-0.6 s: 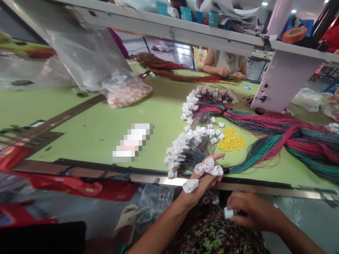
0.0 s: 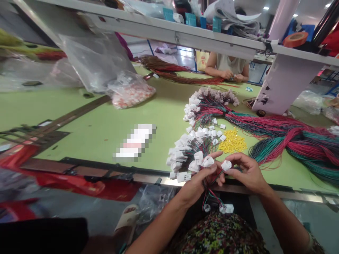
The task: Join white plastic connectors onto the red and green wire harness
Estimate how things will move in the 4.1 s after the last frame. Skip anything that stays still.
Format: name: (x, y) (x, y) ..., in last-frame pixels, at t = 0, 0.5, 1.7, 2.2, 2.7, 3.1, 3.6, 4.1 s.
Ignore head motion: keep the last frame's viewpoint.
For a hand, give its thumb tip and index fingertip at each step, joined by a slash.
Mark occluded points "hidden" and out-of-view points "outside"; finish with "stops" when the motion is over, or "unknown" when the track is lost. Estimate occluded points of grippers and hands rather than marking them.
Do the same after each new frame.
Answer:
small yellow plastic insert: hidden hidden hidden hidden hidden (230, 159) (227, 171) (226, 172)
left hand: (221, 166)/(226, 159) (224, 165)/(217, 163) (223, 165)/(212, 170) (222, 164)/(209, 170) (221, 165)/(206, 170) (224, 169)/(210, 169) (224, 176)/(219, 169) (225, 176)/(221, 170)
right hand: (226, 170)/(225, 162) (229, 172)/(228, 161) (237, 154)/(237, 155) (236, 154)/(233, 156) (234, 155)/(232, 157) (233, 159)/(231, 160) (233, 172)/(226, 172) (231, 174)/(226, 176)

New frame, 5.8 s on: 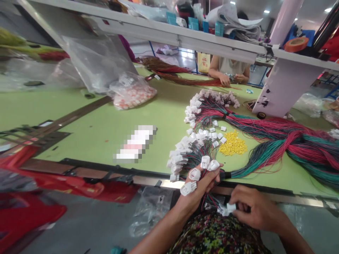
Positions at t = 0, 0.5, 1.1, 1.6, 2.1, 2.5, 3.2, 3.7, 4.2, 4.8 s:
wire harness bunch with white connectors: (208, 176) (215, 183) (217, 180) (216, 178) (214, 177) (213, 177) (212, 178) (212, 179) stops
left hand: (221, 166)/(222, 168) (224, 178)/(225, 170) (233, 183)/(226, 185) (230, 175)/(226, 175) (228, 173)/(223, 171) (227, 173)/(224, 170) (225, 175)/(221, 168) (226, 178)/(224, 173) (227, 179)/(224, 174) (227, 181)/(225, 176)
right hand: (234, 206)/(230, 204) (228, 172)/(228, 168) (231, 184)/(229, 179) (246, 156)/(242, 158) (239, 157)/(237, 157) (238, 158)/(236, 156) (233, 169)/(229, 171) (233, 175)/(226, 175) (233, 175)/(227, 175) (228, 173)/(229, 171)

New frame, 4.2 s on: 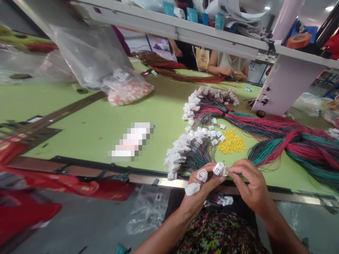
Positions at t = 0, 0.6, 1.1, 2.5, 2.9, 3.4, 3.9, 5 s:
wire harness bunch with white connectors: (212, 179) (214, 180) (213, 178) (216, 179) (215, 179) (214, 178) (215, 179) (215, 185)
small yellow plastic insert: hidden hidden hidden hidden hidden hidden (233, 161) (230, 172)
left hand: (226, 178)/(223, 172) (227, 179)/(225, 175) (226, 175)/(224, 170) (230, 174)/(229, 171) (228, 176)/(227, 171) (228, 175)/(227, 170) (227, 176)/(227, 169) (228, 180)/(230, 173)
right hand: (232, 173)/(226, 174) (228, 172)/(229, 170) (232, 177)/(230, 171) (245, 154)/(242, 156) (241, 155)/(237, 156) (240, 155)/(237, 155) (235, 160)/(233, 161) (230, 175)/(231, 172)

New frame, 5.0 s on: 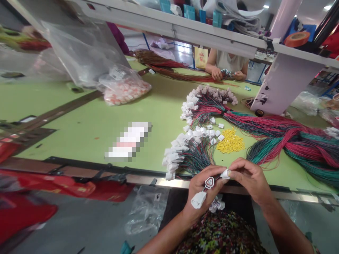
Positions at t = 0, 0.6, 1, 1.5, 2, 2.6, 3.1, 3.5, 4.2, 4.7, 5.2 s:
wire harness bunch with white connectors: (213, 185) (213, 184) (213, 184) (214, 186) (216, 182) (222, 184) (216, 178) stops
right hand: (229, 174)/(230, 172) (229, 173)/(229, 172) (231, 172)/(229, 174) (229, 173)/(230, 167) (235, 178)/(232, 171) (231, 183)/(229, 174) (239, 157)/(234, 149) (239, 149)/(234, 138) (242, 162)/(232, 165) (253, 166)/(243, 169) (253, 158)/(245, 161)

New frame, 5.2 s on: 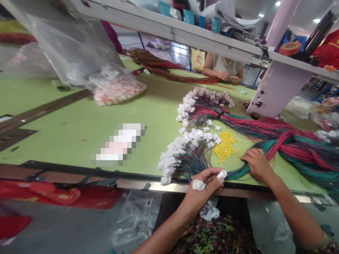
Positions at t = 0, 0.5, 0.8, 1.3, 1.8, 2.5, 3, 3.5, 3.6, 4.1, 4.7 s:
right hand: (249, 160)/(242, 164) (240, 156)/(240, 158) (243, 156)/(240, 158) (241, 161)/(240, 164) (239, 163)/(236, 164) (234, 163)/(233, 166) (231, 175)/(226, 176) (229, 178)/(222, 179) (228, 178)/(223, 178) (225, 177)/(225, 175) (229, 180)/(227, 174)

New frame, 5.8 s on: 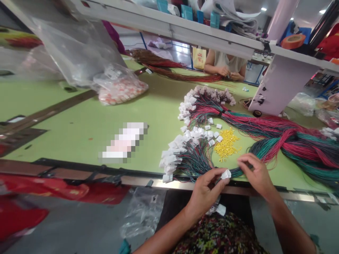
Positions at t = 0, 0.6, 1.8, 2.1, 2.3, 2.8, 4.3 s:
small yellow plastic insert: hidden hidden hidden hidden (234, 155) (229, 165) hidden
right hand: (239, 163)/(236, 165) (241, 153)/(237, 154) (236, 155)/(235, 156) (237, 156)/(234, 156) (236, 157)/(234, 159) (231, 163)/(229, 166) (227, 183)/(227, 178)

